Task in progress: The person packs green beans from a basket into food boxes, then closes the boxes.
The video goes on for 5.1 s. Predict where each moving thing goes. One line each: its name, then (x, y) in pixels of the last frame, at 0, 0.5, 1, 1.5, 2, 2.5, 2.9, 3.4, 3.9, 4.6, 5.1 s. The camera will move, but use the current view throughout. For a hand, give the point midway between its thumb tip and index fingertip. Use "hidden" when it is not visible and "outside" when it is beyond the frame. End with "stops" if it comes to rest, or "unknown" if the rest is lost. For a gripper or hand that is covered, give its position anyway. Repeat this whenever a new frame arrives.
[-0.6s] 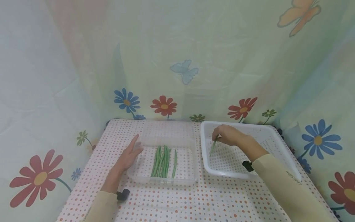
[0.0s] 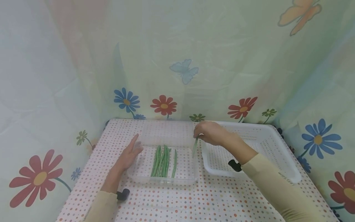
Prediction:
green bean: (195, 147) (181, 153) (174, 162) (174, 165) (172, 167) (170, 167) (172, 163) stops
translucent plastic box lid: (168, 133) (168, 133) (168, 133) (168, 133) (168, 133) (168, 133) (168, 133) (168, 133) (168, 133) (166, 133) (162, 129)
left hand: (147, 140) (147, 140) (147, 140) (147, 140) (147, 140) (147, 140) (146, 139) (153, 127) (158, 124) (157, 127) (149, 116)
right hand: (204, 139) (190, 146) (182, 152) (181, 156) (177, 161) (177, 161) (175, 158) (186, 132) (187, 121) (191, 126) (183, 120)

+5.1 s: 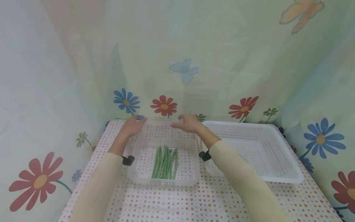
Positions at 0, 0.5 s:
translucent plastic box lid: (162, 129) (159, 108)
left hand: (149, 116) (139, 101)
right hand: (183, 120) (194, 97)

